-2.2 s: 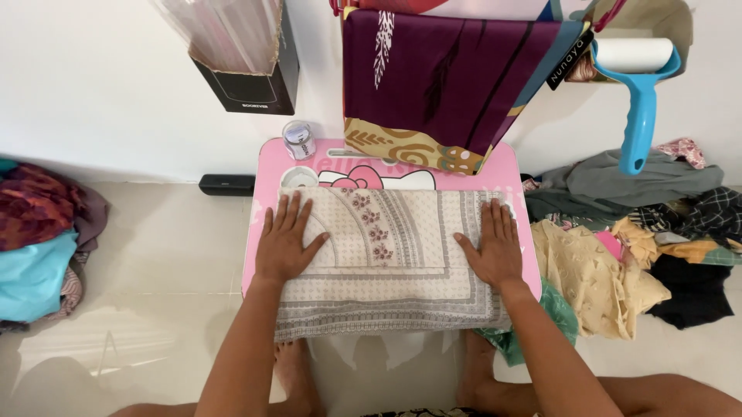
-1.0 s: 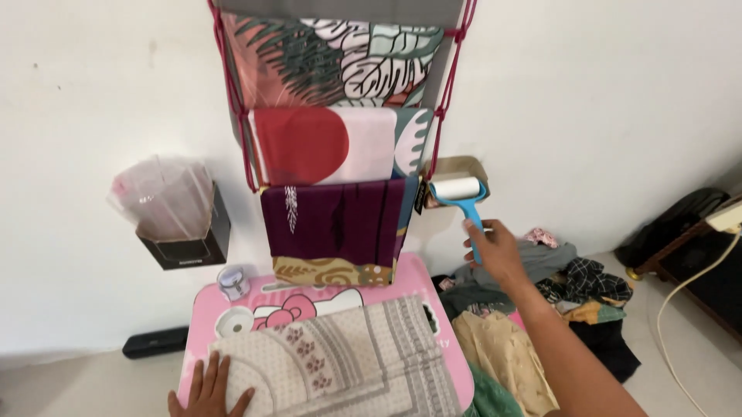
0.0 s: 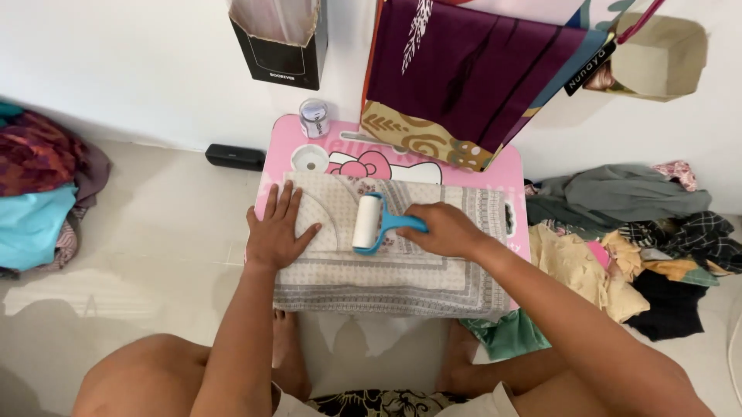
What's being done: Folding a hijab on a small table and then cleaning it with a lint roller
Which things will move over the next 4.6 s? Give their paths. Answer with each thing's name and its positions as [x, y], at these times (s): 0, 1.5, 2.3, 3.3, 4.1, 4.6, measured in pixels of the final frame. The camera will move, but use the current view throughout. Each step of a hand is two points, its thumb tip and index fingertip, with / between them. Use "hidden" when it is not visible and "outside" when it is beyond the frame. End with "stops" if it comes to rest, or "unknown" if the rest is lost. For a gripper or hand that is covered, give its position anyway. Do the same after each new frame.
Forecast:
blue lint roller: [384, 224] [501, 202] [473, 236] [463, 236] [526, 185] [412, 231]
left hand: [319, 222]/[299, 191] [320, 221]/[299, 190] [319, 220]/[298, 190] [321, 219]/[299, 189] [477, 291]/[468, 237] [497, 305]/[485, 256]
right hand: [406, 229]/[410, 223] [525, 211]/[526, 208] [501, 247]/[501, 240] [490, 245]/[492, 238] [558, 208]/[552, 199] [435, 239]/[430, 234]

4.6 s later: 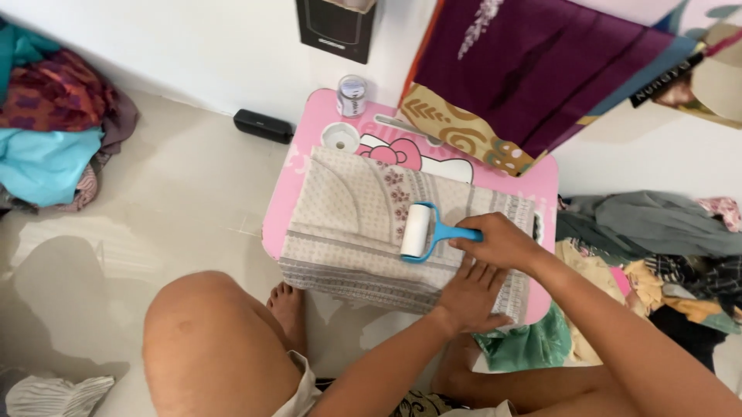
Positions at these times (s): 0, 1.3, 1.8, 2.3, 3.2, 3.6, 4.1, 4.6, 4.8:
blue lint roller: [434, 233] [326, 166] [371, 132] [413, 188] [424, 216] [493, 248] [524, 255] [473, 239] [525, 251]
left hand: [510, 320]/[504, 268] [491, 278]/[487, 250] [431, 207]/[434, 189] [358, 181]/[342, 163] stops
right hand: [459, 244]/[454, 238] [346, 178]/[354, 176] [396, 144]/[398, 140] [435, 199]/[438, 192] [448, 229]/[448, 226] [518, 264]/[518, 259] [549, 266]/[547, 260] [492, 247]/[490, 241] [542, 260]/[539, 252]

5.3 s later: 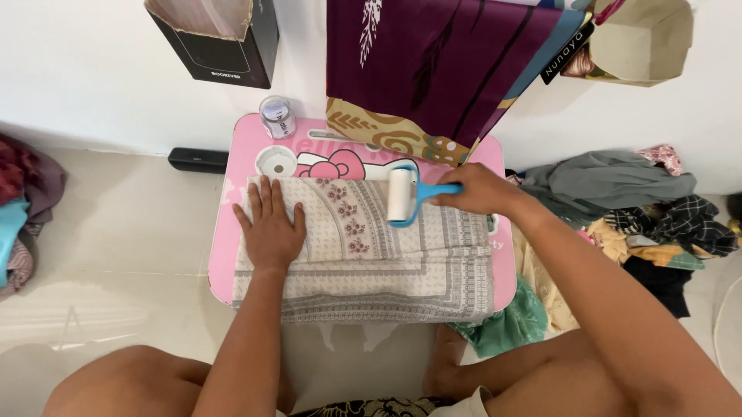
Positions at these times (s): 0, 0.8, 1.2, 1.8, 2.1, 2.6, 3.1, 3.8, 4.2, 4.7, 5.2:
blue lint roller: [417, 193] [422, 189] [381, 191] [447, 210] [425, 229] [514, 231] [452, 210] [295, 246] [239, 240] [276, 195] [322, 161]
left hand: [298, 205]/[274, 184] [298, 205]/[275, 184] [296, 205]/[273, 184] [297, 204]/[275, 184] [298, 204]/[274, 184] [298, 202]/[270, 182] [492, 291]/[472, 246] [490, 300]/[477, 259] [485, 274]/[477, 242] [490, 289]/[477, 251] [471, 262]/[470, 238]
right hand: [440, 204]/[441, 194] [442, 197]/[445, 190] [399, 199]/[407, 194] [469, 220]/[469, 210] [454, 239]/[452, 230] [547, 247]/[544, 240] [484, 226]/[480, 219] [312, 252]/[330, 253] [258, 247]/[275, 245] [286, 205]/[299, 202] [335, 167]/[345, 161]

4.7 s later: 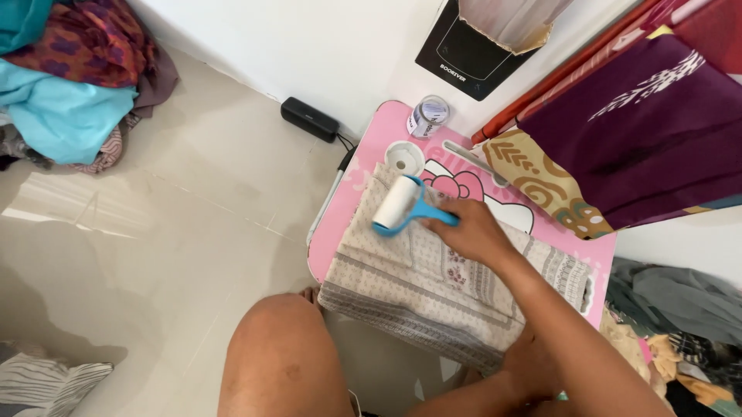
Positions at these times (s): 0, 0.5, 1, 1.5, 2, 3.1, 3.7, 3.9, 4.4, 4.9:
blue lint roller: [412, 208] [466, 195] [486, 228] [582, 294] [479, 276] [714, 303] outside outside outside outside
left hand: [573, 387]/[567, 342] [582, 358]/[584, 332] [447, 223]/[443, 199] [441, 229]/[424, 199] [439, 229]/[423, 197] [432, 233]/[417, 198] [425, 227]/[411, 193] [425, 232]/[409, 198] [423, 231]/[404, 200] [433, 216]/[412, 188]
right hand: [427, 225]/[435, 226] [491, 210]/[496, 207] [509, 246]/[512, 239] [610, 319]/[612, 315] [509, 297]/[508, 291] outside outside outside [651, 315]/[647, 302] [541, 294]/[546, 277]

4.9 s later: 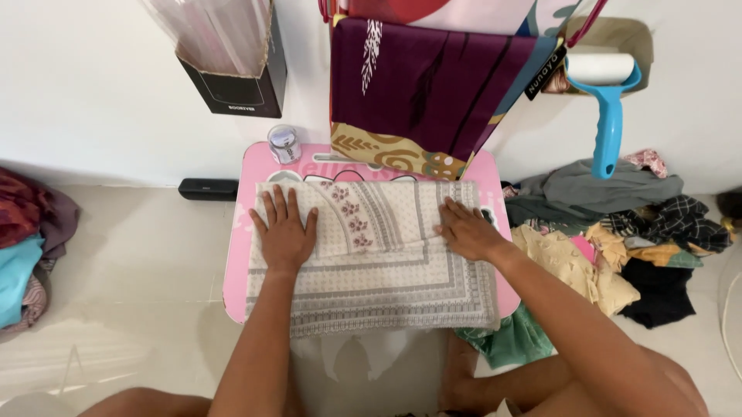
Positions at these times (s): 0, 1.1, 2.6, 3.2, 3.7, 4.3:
cream and grey patterned hijab: [371, 256] [377, 254] [377, 260] [377, 251] [375, 207] [370, 213]
left hand: [314, 207]/[289, 192] [268, 285]/[211, 283] [255, 331]/[254, 320] [247, 313]/[244, 306] [254, 186]/[248, 186] [262, 203]/[253, 200]
right hand: [438, 225]/[444, 208] [488, 295]/[512, 321] [505, 319]/[499, 300] [510, 294]/[505, 286] [479, 187]/[484, 182] [466, 201]/[473, 196]

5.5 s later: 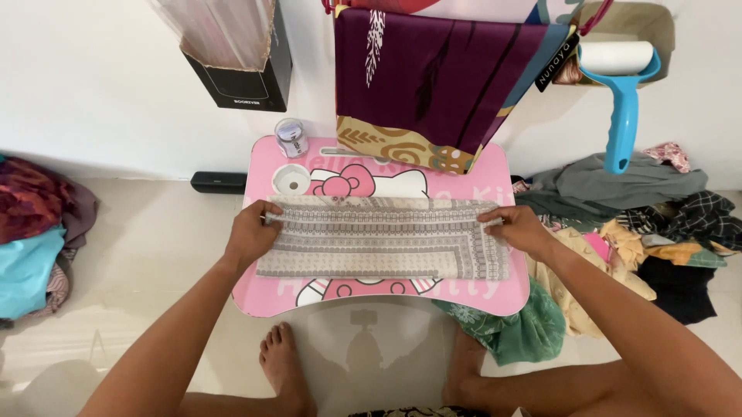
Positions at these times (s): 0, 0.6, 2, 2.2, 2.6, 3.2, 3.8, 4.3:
left hand: [275, 222]/[276, 210] [272, 215]/[267, 197] [369, 245]/[374, 228] [377, 243]/[369, 219] [324, 232]/[307, 205] [278, 209]/[275, 208] [274, 207]/[268, 201] [270, 212]/[267, 190]
right hand: [484, 229]/[481, 212] [488, 225]/[485, 209] [400, 241]/[397, 218] [396, 238]/[400, 211] [440, 235]/[462, 210] [472, 239]/[492, 214] [474, 238]/[494, 214] [614, 214]/[615, 224]

